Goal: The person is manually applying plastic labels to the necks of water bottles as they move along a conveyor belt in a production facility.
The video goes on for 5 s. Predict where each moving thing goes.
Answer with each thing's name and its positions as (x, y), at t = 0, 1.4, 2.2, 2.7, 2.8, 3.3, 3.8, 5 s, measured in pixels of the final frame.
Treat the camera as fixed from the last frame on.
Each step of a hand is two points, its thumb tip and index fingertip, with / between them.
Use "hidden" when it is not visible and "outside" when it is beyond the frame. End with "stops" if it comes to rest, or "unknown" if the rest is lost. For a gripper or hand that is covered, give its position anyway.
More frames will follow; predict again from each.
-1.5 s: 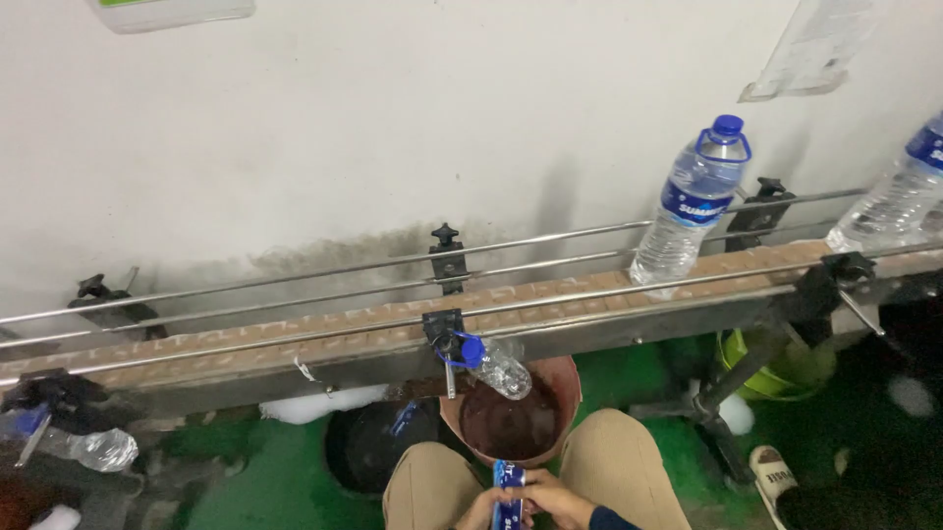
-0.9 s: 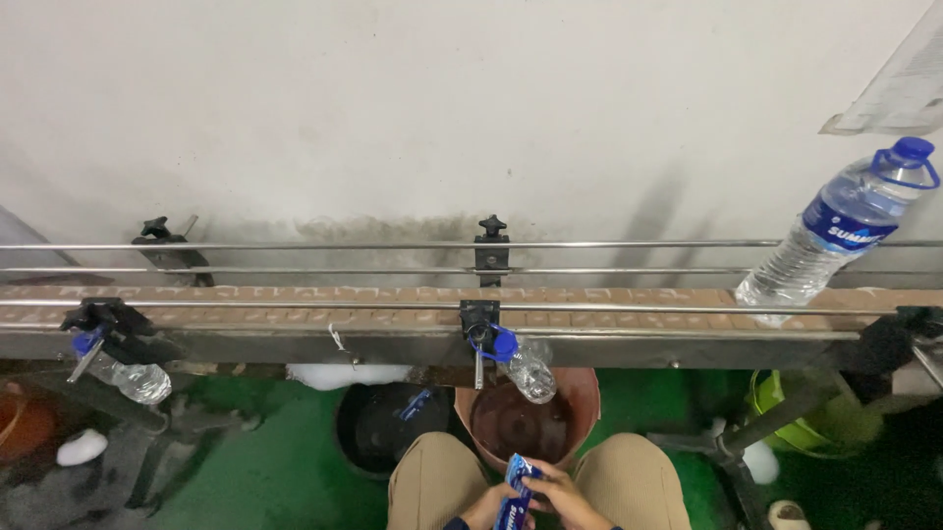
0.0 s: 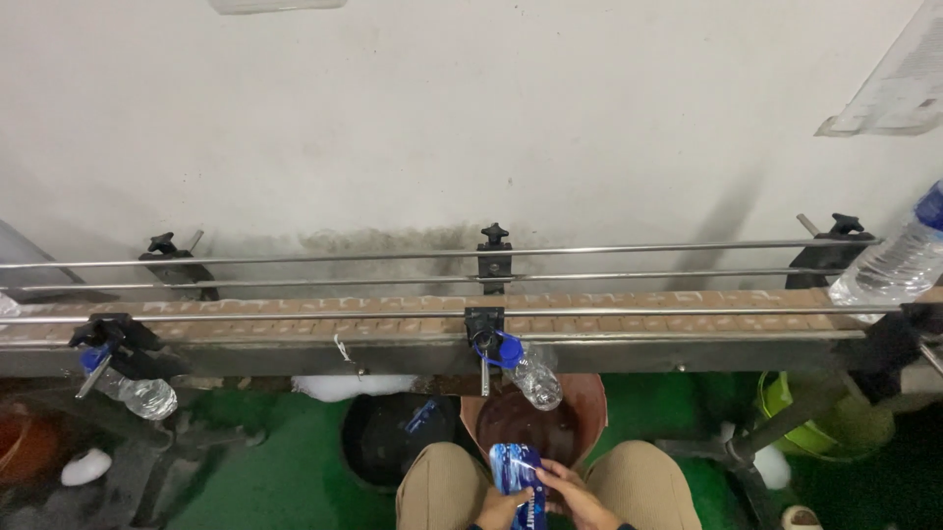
stack of blue Summit labels: (517, 483) (517, 480) (519, 482) (515, 482) (515, 482) (512, 485) (509, 487) (493, 490)
blue Summit sleeve label: hidden hidden hidden (553, 486) (553, 486) (547, 481) (546, 481) (477, 176)
left hand: (536, 485)/(526, 479) (528, 487)/(528, 481) (537, 484)/(527, 477) (534, 481)/(522, 480) (534, 482)/(524, 478) (515, 485)/(532, 487) (516, 484)/(530, 482) (501, 492)/(498, 488)
right hand: (535, 469)/(530, 462) (542, 471)/(539, 472) (542, 471)/(539, 470) (544, 471)/(539, 471) (543, 470)/(539, 472) (544, 472)/(539, 473) (542, 474)/(541, 472) (464, 203)/(466, 196)

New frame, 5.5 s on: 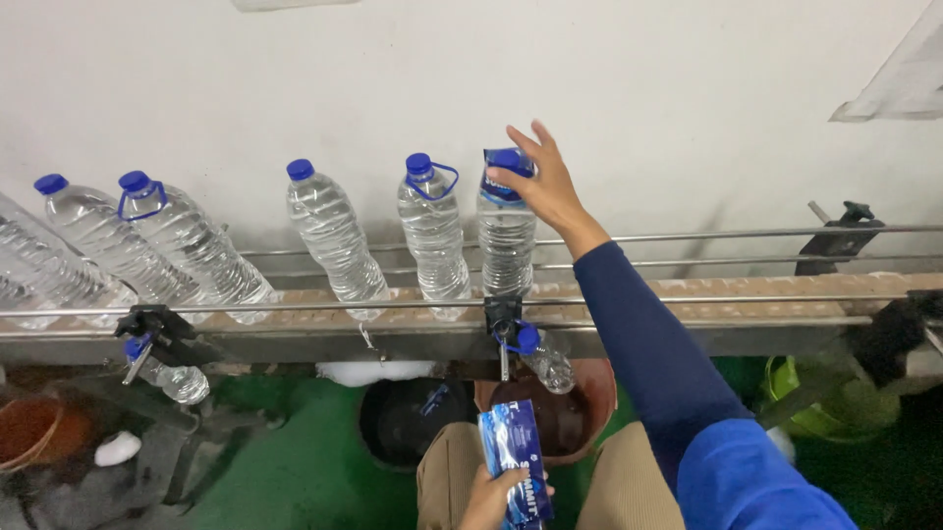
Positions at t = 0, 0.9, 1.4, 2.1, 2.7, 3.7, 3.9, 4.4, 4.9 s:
stack of blue Summit labels: (516, 461) (508, 404) (488, 387) (532, 416) (472, 395) (502, 408) (498, 405) (452, 399) (486, 431)
blue Summit sleeve label: (505, 174) (623, 210) (692, 211) (692, 211) (692, 211) hidden hidden hidden hidden
blue Summit sleeve label: hidden hidden (568, 311) (585, 163) (741, 174) (741, 174) (741, 174) (741, 174) hidden
blue Summit sleeve label: hidden hidden hidden hidden (504, 352) (521, 185) (546, 204) (715, 202) (715, 202)
blue Summit sleeve label: hidden hidden hidden hidden hidden hidden hidden (475, 349) (430, 178)
left hand: (530, 463)/(529, 463) (526, 396)/(518, 384) (507, 371)/(514, 375) (539, 401)/(541, 385) (503, 382)/(479, 374) (510, 396)/(499, 384) (513, 394)/(491, 382) (469, 387)/(474, 389) (491, 410)/(499, 399)
right hand: (491, 171)/(509, 129) (594, 237)/(685, 175) (551, 339)/(549, 343) (563, 188)/(641, 111) (511, 390)/(512, 354) (509, 211)/(588, 136) (530, 234)/(614, 175) (500, 345)/(494, 347) (410, 195)/(428, 129)

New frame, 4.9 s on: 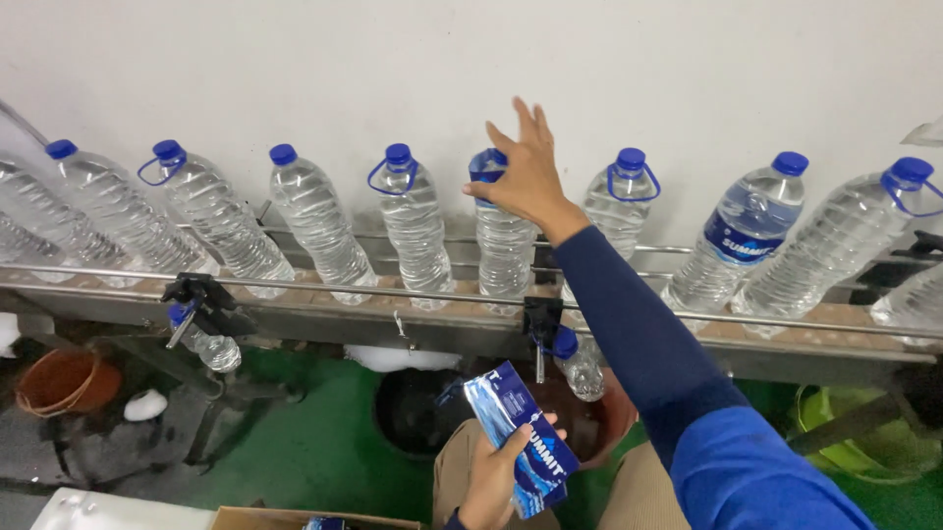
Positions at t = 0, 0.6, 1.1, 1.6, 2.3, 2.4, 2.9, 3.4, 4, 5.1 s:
stack of blue Summit labels: (520, 437) (506, 416) (490, 420) (514, 438) (479, 411) (457, 410) (535, 437) (532, 428) (520, 406) (543, 415)
blue Summit sleeve label: (492, 177) (579, 224) (823, 231) (823, 231) (823, 231) (823, 231) (823, 231) (823, 231) hidden hidden
blue Summit sleeve label: hidden hidden (501, 274) (490, 182) (596, 225) stops
blue Summit sleeve label: hidden hidden hidden hidden hidden (513, 397) (528, 173) (607, 220) outside outside
blue Summit sleeve label: hidden hidden hidden hidden hidden hidden hidden hidden (611, 337) (728, 216)
left hand: (528, 417)/(534, 406) (526, 404)/(501, 390) (483, 399)/(503, 383) (519, 424)/(512, 410) (503, 403)/(482, 388) (480, 398)/(463, 390) (538, 424)/(552, 407) (550, 415)/(539, 411) (536, 395)/(544, 398) (563, 411)/(548, 391)
right hand: (463, 191)/(487, 125) (541, 263)/(634, 206) (500, 250)/(498, 259) (467, 184)/(506, 119) (515, 415)/(502, 350) (508, 410)/(513, 404) (514, 203)/(505, 170) (579, 245)/(662, 179) (582, 336)/(587, 343) (670, 229)/(800, 182)

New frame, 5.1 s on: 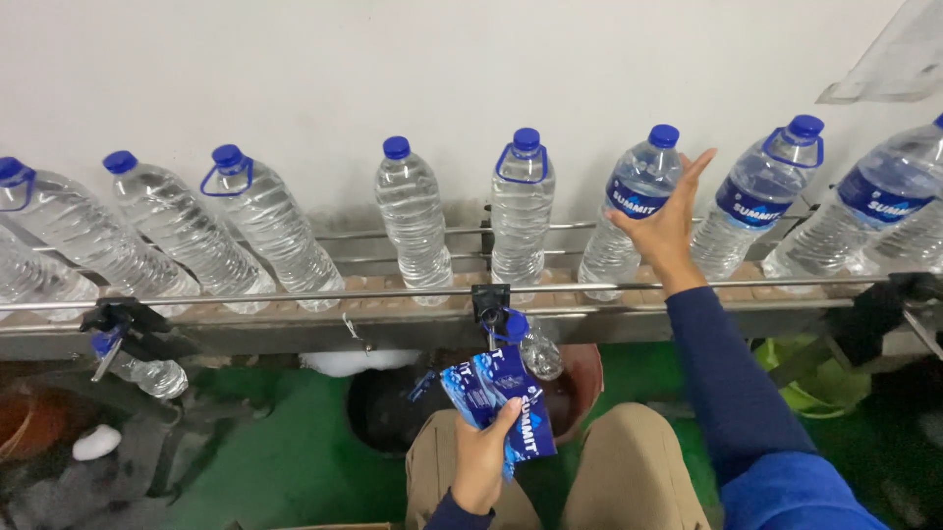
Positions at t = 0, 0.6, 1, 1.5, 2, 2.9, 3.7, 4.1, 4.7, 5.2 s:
stack of blue Summit labels: (498, 405) (472, 403) (513, 422) (522, 426) (524, 420) (515, 424) (499, 405) (465, 405) (500, 426) (486, 409)
blue Summit sleeve label: (638, 193) (766, 202) (766, 202) (766, 202) (766, 202) hidden hidden hidden hidden hidden
blue Summit sleeve label: hidden (521, 394) (597, 156) (605, 165) (673, 175) (885, 183) (885, 183) (885, 183) hidden hidden
blue Summit sleeve label: hidden hidden hidden hidden hidden (567, 141) (654, 191) stops
blue Summit sleeve label: hidden hidden hidden hidden hidden hidden hidden (468, 332) (495, 163) (567, 200)
left hand: (516, 398)/(501, 380) (512, 390)/(485, 376) (512, 407)/(532, 389) (536, 410)/(524, 394) (533, 407)/(525, 399) (515, 412)/(536, 394) (520, 395)/(496, 381) (477, 394)/(491, 400) (506, 410)/(499, 402) (506, 396)/(480, 385)
right hand: (606, 208)/(717, 152) (520, 409)/(516, 383) (576, 144)/(583, 146) (580, 186)/(670, 109) (639, 190)/(751, 141) (550, 127)/(559, 127) (575, 251)/(674, 202) (507, 304)/(505, 313) (486, 190)/(534, 101) (544, 221)/(645, 157)

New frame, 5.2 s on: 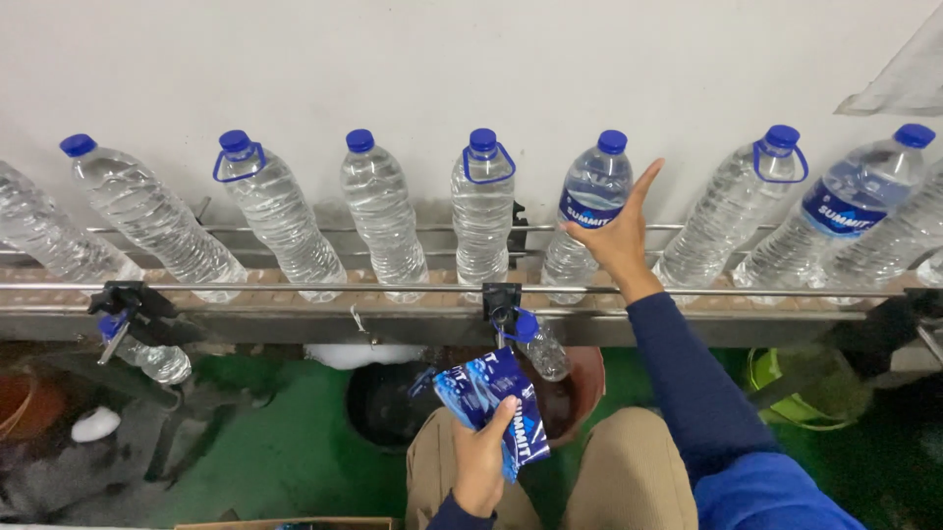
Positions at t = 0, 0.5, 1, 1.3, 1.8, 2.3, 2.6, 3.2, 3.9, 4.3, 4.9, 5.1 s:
stack of blue Summit labels: (492, 408) (443, 407) (511, 429) (512, 425) (463, 409) (413, 414) (486, 425) (506, 430) (472, 408) (515, 438) (499, 421) (479, 418)
blue Summit sleeve label: (592, 202) (721, 215) (721, 215) (721, 215) (721, 215) (721, 215) hidden hidden hidden hidden hidden hidden
blue Summit sleeve label: hidden (502, 411) (505, 152) (546, 171) (690, 210) (690, 210) (690, 210) (690, 210) (690, 210) (690, 210) hidden hidden
blue Summit sleeve label: hidden hidden hidden hidden hidden (438, 400) (504, 143) (541, 192) (775, 202) stops
blue Summit sleeve label: hidden hidden hidden hidden hidden hidden hidden hidden (500, 356) (530, 160) (611, 214) (633, 206)
left hand: (513, 396)/(487, 384) (479, 393)/(456, 377) (515, 413)/(527, 395) (519, 411)/(508, 397) (494, 395)/(459, 386) (450, 395)/(445, 396) (481, 406)/(499, 390) (513, 410)/(499, 402) (484, 403)/(493, 397) (523, 422)/(530, 411) (519, 410)/(503, 406) (508, 403)/(477, 387)
right hand: (559, 221)/(667, 162) (501, 407)/(514, 406) (486, 152)/(501, 118) (526, 191)/(604, 109) (506, 390)/(505, 317) (450, 425)/(442, 422) (480, 172)/(490, 169) (514, 214)/(595, 135) (526, 329)/(525, 338) (515, 186)/(513, 129) (583, 240)/(684, 180) (525, 380)/(563, 294)

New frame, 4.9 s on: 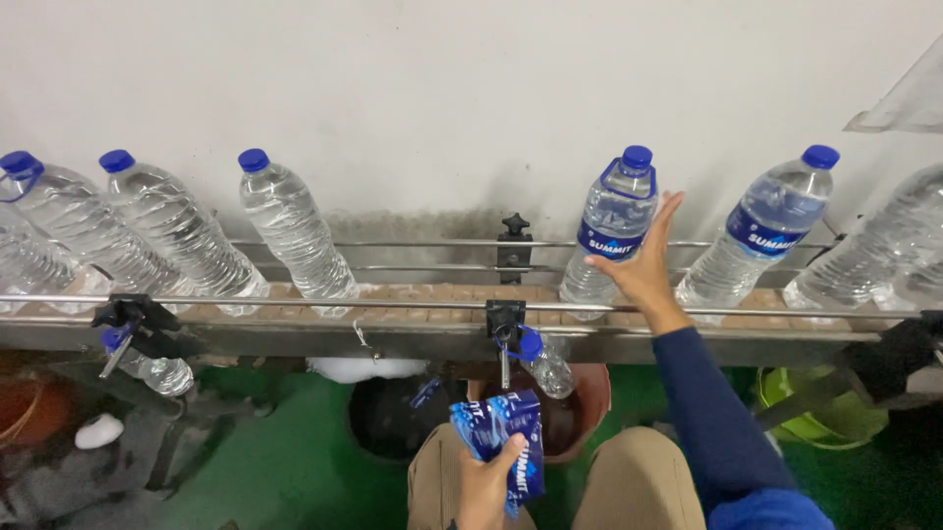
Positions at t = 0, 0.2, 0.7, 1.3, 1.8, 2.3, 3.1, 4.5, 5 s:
stack of blue Summit labels: (501, 440) (480, 437) (478, 451) (438, 436) (505, 455) (511, 448) (515, 447) (508, 430) (537, 457)
blue Summit sleeve label: (613, 231) (635, 224) (710, 216) (809, 224) (809, 224) (809, 224) hidden hidden hidden
blue Summit sleeve label: hidden hidden hidden (490, 425) (520, 162) (573, 217) outside stops
blue Summit sleeve label: hidden hidden hidden hidden hidden hidden (621, 163) (815, 230) (815, 230)
left hand: (521, 430)/(505, 424) (510, 422)/(478, 405) (500, 439)/(470, 438) (482, 423)/(461, 419) (507, 448)/(524, 426) (524, 433)/(515, 429) (515, 435)/(535, 416) (534, 424)/(512, 405) (540, 447)/(560, 433)
right hand: (585, 256)/(687, 196) (526, 401)/(565, 312) (672, 221)/(793, 187) (499, 434)/(500, 428) (504, 157)/(512, 150) (546, 238)/(639, 170) (588, 169)/(597, 173) (554, 418)/(556, 338) (592, 156)/(631, 179)

